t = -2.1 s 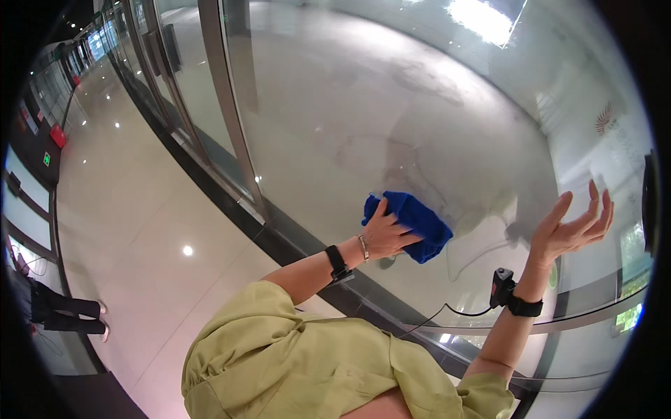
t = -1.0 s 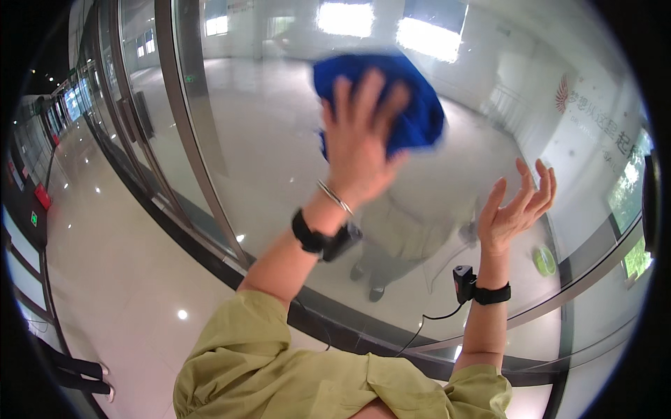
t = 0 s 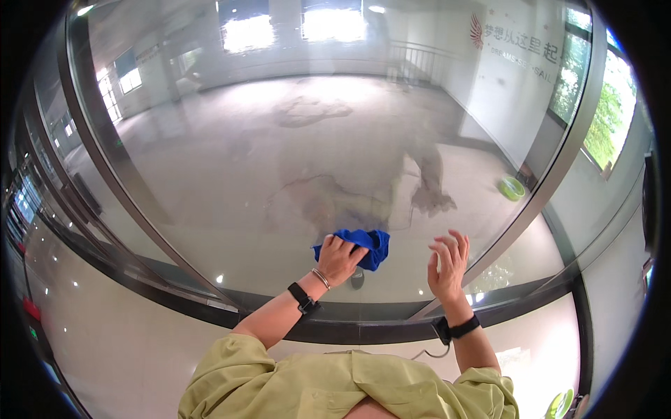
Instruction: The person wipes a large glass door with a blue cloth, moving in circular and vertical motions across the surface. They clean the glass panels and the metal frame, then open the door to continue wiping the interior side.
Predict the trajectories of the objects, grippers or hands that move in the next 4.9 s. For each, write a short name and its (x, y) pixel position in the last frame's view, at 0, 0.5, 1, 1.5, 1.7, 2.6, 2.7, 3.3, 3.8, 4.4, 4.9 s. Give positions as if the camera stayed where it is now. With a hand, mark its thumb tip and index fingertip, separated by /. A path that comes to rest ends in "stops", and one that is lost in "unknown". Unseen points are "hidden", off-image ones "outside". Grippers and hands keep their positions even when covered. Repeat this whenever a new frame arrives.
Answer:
blue cloth: (358, 247) (433, 162) (337, 274) (231, 286) (228, 288) (231, 320) (229, 318) (231, 321) (215, 329) (227, 320) (223, 314)
left hand: (355, 256)/(368, 247) (439, 172)/(462, 159) (334, 280)/(345, 261) (209, 277)/(219, 270) (201, 282)/(217, 270) (228, 316)/(226, 305) (225, 316)/(222, 305) (227, 320)/(210, 304) (214, 327)/(201, 312) (194, 321)/(214, 301) (214, 319)/(226, 306)
right hand: (437, 254)/(433, 247) (428, 283)/(428, 280) (403, 288)/(404, 283) (298, 296)/(295, 278) (240, 289)/(238, 272) (237, 310)/(224, 290) (239, 305)/(226, 294) (217, 298)/(219, 302) (204, 297)/(199, 292) (232, 307)/(230, 278) (226, 304)/(224, 302)

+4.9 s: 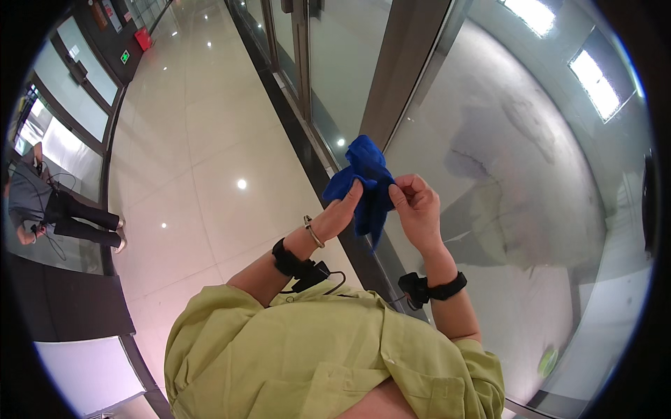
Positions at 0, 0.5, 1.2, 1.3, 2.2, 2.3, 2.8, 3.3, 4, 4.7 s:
blue cloth: (367, 189) (370, 222) (360, 216) (356, 213) (372, 220) (373, 220) (377, 222) (381, 217) (369, 211) (370, 216)
left hand: (352, 182)/(366, 183) (382, 238)/(387, 218) (359, 187)/(370, 202) (361, 185)/(368, 200) (370, 201)/(373, 205) (373, 203)/(376, 203) (384, 202)/(385, 198) (385, 199)/(388, 194) (377, 188)/(377, 190) (373, 181)/(370, 189)
right hand: (389, 188)/(389, 184) (386, 212)/(374, 181) (375, 212)/(374, 195) (373, 213)/(374, 199) (389, 193)/(388, 199) (390, 193)/(388, 201) (389, 196)/(386, 188) (401, 191)/(401, 196) (382, 210)/(385, 205) (388, 211)/(389, 204)

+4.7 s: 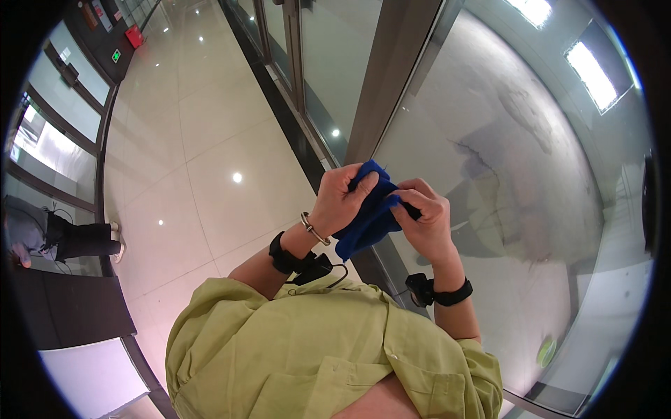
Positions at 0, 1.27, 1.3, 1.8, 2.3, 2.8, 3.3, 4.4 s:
blue cloth: (374, 209) (387, 197) (388, 199) (377, 212) (384, 212) (382, 211) (374, 182) (382, 201)
left hand: (377, 174)/(374, 182) (385, 193)/(380, 194) (386, 194)/(381, 195) (373, 175)/(369, 193) (386, 186)/(390, 198) (390, 185)/(382, 192) (359, 145)/(344, 160) (359, 174)/(360, 156)
right hand: (393, 205)/(393, 197) (405, 193)/(406, 189) (405, 193)/(407, 189) (396, 203)/(393, 195) (396, 184)/(402, 182) (392, 188)/(402, 183) (417, 205)/(427, 198) (414, 190)/(417, 198)

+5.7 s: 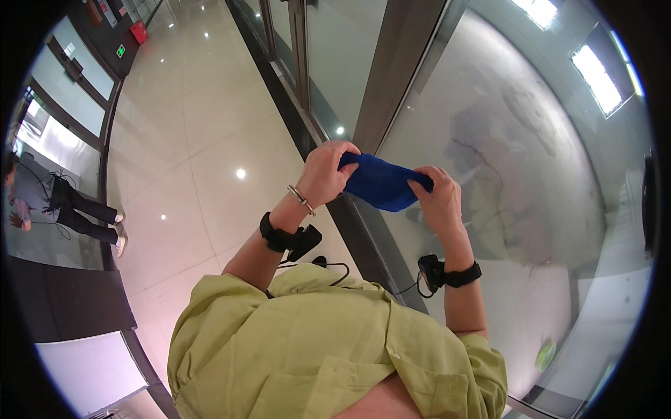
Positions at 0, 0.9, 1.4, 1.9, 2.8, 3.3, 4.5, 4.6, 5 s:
blue cloth: (382, 182) (382, 191) (388, 189) (389, 185) (414, 180) (450, 186) (551, 141) (545, 15) (535, 155)
left hand: (353, 164)/(354, 153) (353, 145)/(350, 144) (384, 199)/(386, 153) (371, 198)/(388, 155) (394, 175)/(415, 151) (456, 172)/(459, 159) (521, 184)/(569, 182) (556, 72)/(570, 34) (527, 171)/(552, 186)
right hand: (414, 183)/(417, 172) (418, 170)/(403, 174) (405, 178)/(399, 162) (386, 197)/(388, 172) (428, 178)/(431, 161) (482, 158)/(463, 143) (571, 295)/(586, 294) (571, 297)/(585, 296) (575, 293)/(587, 289)

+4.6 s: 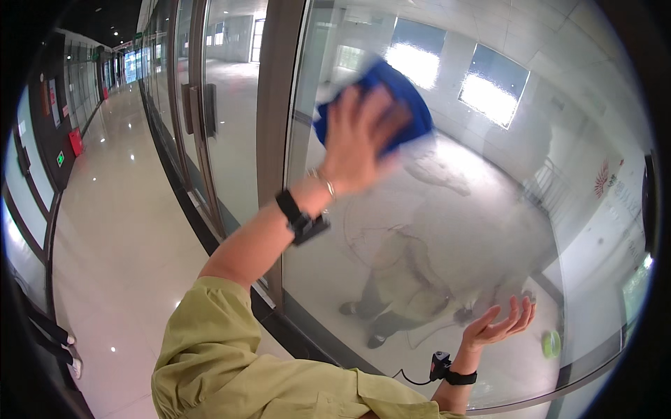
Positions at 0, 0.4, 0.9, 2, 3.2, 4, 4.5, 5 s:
blue cloth: (377, 109) (406, 229) (436, 83) (423, 139) (291, 218) (305, 153) (342, 165) (442, 195)
left hand: (399, 154)/(402, 112) (404, 244)/(430, 244) (468, 127)/(464, 77) (429, 193)/(461, 152) (295, 213)/(278, 209) (330, 153)/(301, 137) (367, 173)/(347, 143) (445, 234)/(472, 208)
right hand: (502, 307)/(516, 297) (503, 302)/(513, 292) (502, 307)/(511, 297) (512, 303)/(520, 295) (511, 299)/(516, 294) (505, 295)/(508, 290) (499, 298)/(501, 294) (491, 300)/(493, 295)

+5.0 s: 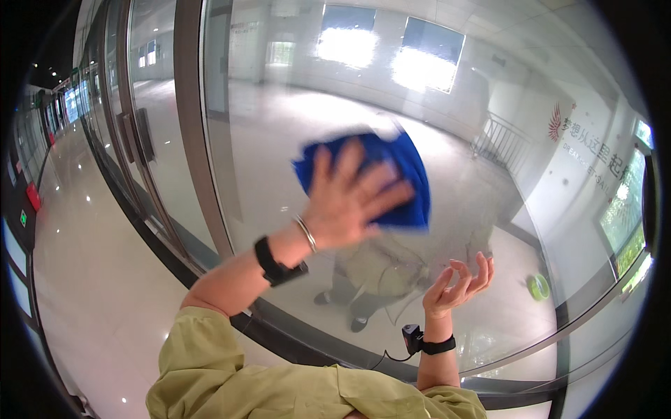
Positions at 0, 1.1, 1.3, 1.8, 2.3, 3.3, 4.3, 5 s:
blue cloth: (369, 178) (412, 146) (376, 278) (332, 170) (251, 199) (267, 236) (281, 173) (432, 163)
left hand: (382, 216)/(403, 185) (435, 193)/(449, 154) (376, 289)/(400, 284) (364, 194)/(345, 165) (260, 194)/(238, 188) (264, 218)/(255, 225) (324, 187)/(292, 158) (423, 224)/(457, 206)
right hand: (452, 270)/(454, 264) (466, 306)/(462, 299) (463, 300)/(458, 296) (453, 301)/(447, 297) (445, 300)/(440, 299) (423, 292)/(416, 291) (427, 303)/(422, 302) (430, 308)/(427, 300)

